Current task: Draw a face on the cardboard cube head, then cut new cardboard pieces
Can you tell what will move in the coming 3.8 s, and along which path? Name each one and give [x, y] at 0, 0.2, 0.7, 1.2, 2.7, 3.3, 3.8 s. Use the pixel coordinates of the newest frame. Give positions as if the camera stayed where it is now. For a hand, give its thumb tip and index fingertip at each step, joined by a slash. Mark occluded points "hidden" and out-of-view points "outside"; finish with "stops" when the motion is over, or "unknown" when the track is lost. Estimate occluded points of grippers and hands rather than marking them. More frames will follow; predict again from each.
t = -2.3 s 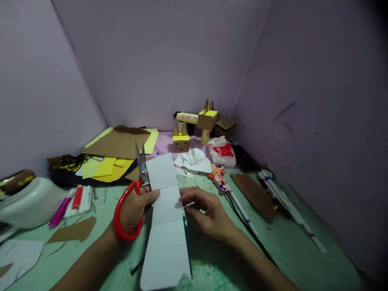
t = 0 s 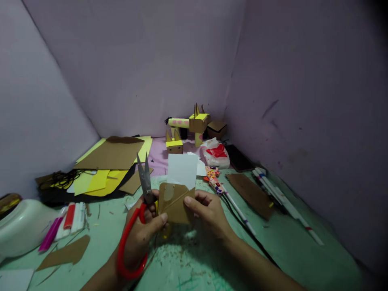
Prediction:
scissors with red and yellow handles: [145, 207] [146, 208] [143, 204] [149, 205] [169, 209] [171, 210] [172, 210]
creased brown and white cardboard strip: [178, 192] [185, 191] [170, 236] [175, 223] [200, 192] stops
left hand: [171, 211]/[162, 195] [170, 209]/[163, 195] [165, 214]/[159, 192] [168, 210]/[162, 193] [155, 224]/[170, 189] [156, 224]/[173, 192] [152, 219]/[172, 191]
right hand: [184, 199]/[185, 205] [183, 203]/[184, 201] [184, 211]/[174, 216] [171, 215]/[171, 206] [196, 189]/[197, 182] stops

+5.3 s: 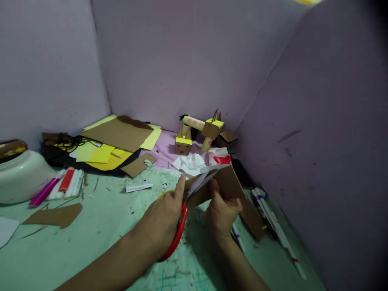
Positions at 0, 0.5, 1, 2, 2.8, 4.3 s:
creased brown and white cardboard strip: [215, 186] [209, 187] [210, 187] [211, 186] [206, 188] [203, 195]
left hand: [173, 209]/[183, 175] [161, 203]/[179, 171] [165, 205]/[180, 174] [158, 213]/[179, 183] [160, 211]/[178, 197] [161, 210]/[181, 185]
right hand: [212, 179]/[216, 177] [211, 181]/[211, 174] [209, 180]/[209, 175] [208, 179]/[208, 176] [208, 182]/[206, 174] [200, 188]/[200, 182]

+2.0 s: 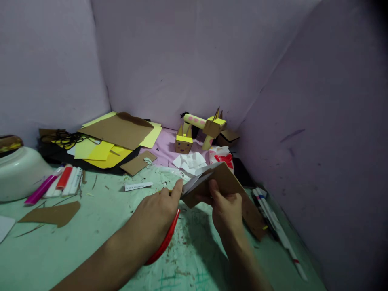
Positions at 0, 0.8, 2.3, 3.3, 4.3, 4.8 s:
scissors with red and yellow handles: [178, 205] [178, 203] [179, 203] [180, 204] [178, 201] [158, 181]
creased brown and white cardboard strip: [213, 185] [207, 188] [204, 194] [204, 194] [199, 195] [189, 204]
small white printed strip: [138, 186] [138, 186] [138, 186] [138, 186] [138, 186] [127, 186]
left hand: [158, 212]/[180, 182] [160, 210]/[178, 196] [161, 209]/[182, 184] [164, 214]/[179, 193] [167, 209]/[177, 194] [171, 181]/[166, 191]
right hand: [210, 178]/[209, 175] [209, 181]/[207, 173] [201, 187]/[201, 181] [194, 191]/[195, 186] [190, 191]/[194, 183] [189, 188]/[190, 181]

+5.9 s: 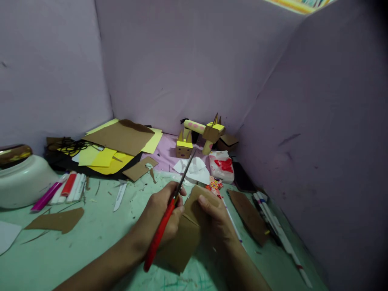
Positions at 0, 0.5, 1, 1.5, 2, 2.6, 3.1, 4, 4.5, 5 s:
scissors with red and yellow handles: [173, 199] [175, 212] [157, 189] [180, 203] [185, 212] [186, 215] [185, 213] [185, 210] [185, 210] [157, 191]
creased brown and white cardboard strip: [189, 229] [205, 240] [205, 184] [231, 188] [239, 189] [240, 193] [236, 193] [233, 189] [229, 191] [227, 183]
left hand: [183, 207]/[185, 199] [180, 214]/[191, 209] [180, 191]/[170, 183] [177, 205]/[190, 193] [173, 221]/[188, 194] [168, 215]/[186, 198] [167, 212]/[182, 205] [170, 217]/[182, 216] [167, 211]/[181, 212] [156, 190]/[157, 191]
right hand: [197, 198]/[192, 194] [194, 215]/[181, 212] [202, 218]/[197, 190] [218, 190]/[220, 186] [220, 196]/[222, 191] [217, 197]/[220, 194] [215, 197]/[220, 189] [215, 191]/[218, 186] [209, 194]/[216, 187] [211, 186]/[215, 183]

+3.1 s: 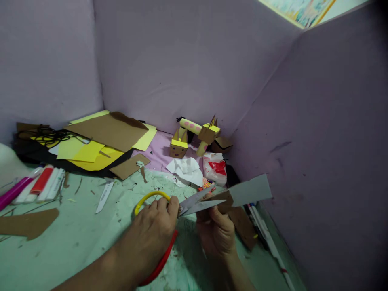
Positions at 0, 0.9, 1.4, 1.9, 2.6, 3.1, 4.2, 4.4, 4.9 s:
scissors with red and yellow handles: [176, 216] [176, 213] [177, 213] [147, 191] [127, 182] stops
creased brown and white cardboard strip: [231, 197] [229, 194] [225, 195] [222, 187] [179, 189] [169, 192] [176, 202] [175, 203] [171, 200]
left hand: [157, 215]/[173, 207] [159, 220]/[173, 219] [157, 214]/[172, 215] [147, 190]/[147, 192] [175, 192]/[171, 196] unknown
right hand: [210, 201]/[214, 193] [210, 195]/[212, 189] [204, 198]/[211, 190] [205, 189]/[209, 186] [170, 222]/[175, 195] [190, 195]/[184, 191] [180, 207]/[175, 209] [178, 207]/[174, 210] [195, 187]/[188, 196]

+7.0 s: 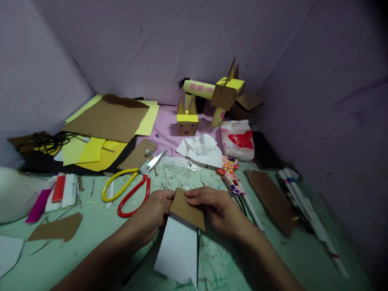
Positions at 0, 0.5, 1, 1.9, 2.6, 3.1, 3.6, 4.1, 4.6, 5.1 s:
scissors with red and yellow handles: [138, 177] [138, 177] [138, 177] [138, 177] [138, 177] [138, 177] [142, 174] [148, 183] [169, 203] [163, 204]
creased brown and white cardboard strip: [182, 231] [182, 230] [191, 215] [190, 206] [184, 204] [195, 199] [215, 193] [234, 186] [217, 196] [211, 203]
left hand: [192, 209]/[191, 204] [185, 209]/[193, 210] [168, 211]/[188, 210] [184, 221]/[187, 218] [186, 209]/[184, 204] [192, 205]/[187, 199] [135, 191]/[139, 181] [158, 183]/[152, 171] [185, 209]/[179, 194] [184, 212]/[175, 194]
right hand: [202, 208]/[186, 204] [194, 218]/[197, 212] [206, 218]/[199, 233] [208, 209]/[188, 197] [214, 196]/[188, 203] [201, 210]/[188, 198] [213, 192]/[212, 176] [232, 184]/[233, 166] [215, 199]/[210, 175] [203, 221]/[197, 190]

